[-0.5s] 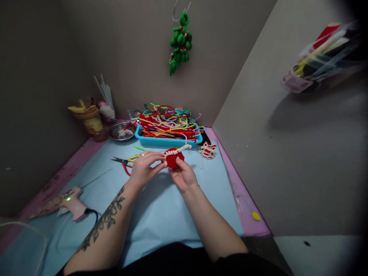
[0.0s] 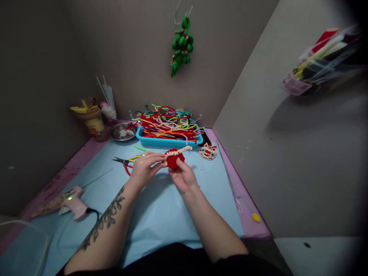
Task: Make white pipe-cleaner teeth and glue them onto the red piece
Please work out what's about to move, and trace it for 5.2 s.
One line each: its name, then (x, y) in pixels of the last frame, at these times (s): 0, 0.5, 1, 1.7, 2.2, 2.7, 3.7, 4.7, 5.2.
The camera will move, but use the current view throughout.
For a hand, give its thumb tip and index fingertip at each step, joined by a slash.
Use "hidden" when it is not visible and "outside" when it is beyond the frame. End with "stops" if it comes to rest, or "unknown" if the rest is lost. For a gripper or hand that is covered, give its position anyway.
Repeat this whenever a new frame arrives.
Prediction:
red pipe-cleaner piece: (175, 160) (174, 160) (176, 159) (174, 155) (174, 158) (174, 158) (175, 156) (165, 152) (173, 154)
white pipe-cleaner teeth strip: (175, 153) (176, 152) (177, 151) (177, 156) (173, 151) (172, 149) (176, 151) (166, 158) (168, 163)
left hand: (166, 164)/(167, 160) (166, 165)/(166, 159) (165, 163)/(168, 154) (168, 160)/(169, 158) (169, 159)/(168, 160) (167, 158)/(167, 162) (173, 162)/(169, 154) (161, 156)/(157, 146) (172, 166)/(167, 156)
right hand: (175, 157)/(174, 153) (176, 157)/(175, 153) (176, 157)/(176, 153) (167, 164)/(169, 158) (165, 164)/(166, 157) (165, 164)/(167, 157) (175, 158)/(177, 153) (191, 169)/(197, 162) (176, 163)/(176, 164)

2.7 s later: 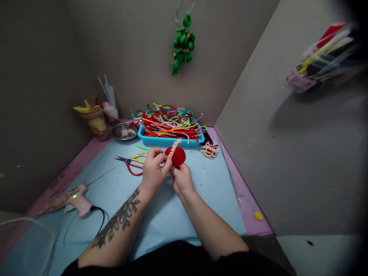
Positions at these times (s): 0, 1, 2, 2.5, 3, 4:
red pipe-cleaner piece: (177, 156) (177, 154) (167, 151) (175, 153) (176, 153) (173, 155)
white pipe-cleaner teeth strip: (174, 148) (178, 150) (168, 156) (170, 161) (175, 159) (174, 158)
left hand: (169, 157)/(169, 161) (175, 161)/(171, 153) (163, 154)/(159, 145) (174, 164)/(169, 155) (171, 160)/(172, 154) (173, 158)/(172, 154)
right hand: (168, 163)/(169, 156) (177, 157)/(179, 152) (193, 167)/(200, 161) (179, 161)/(178, 162) (182, 159)/(180, 159) (177, 158)/(176, 158)

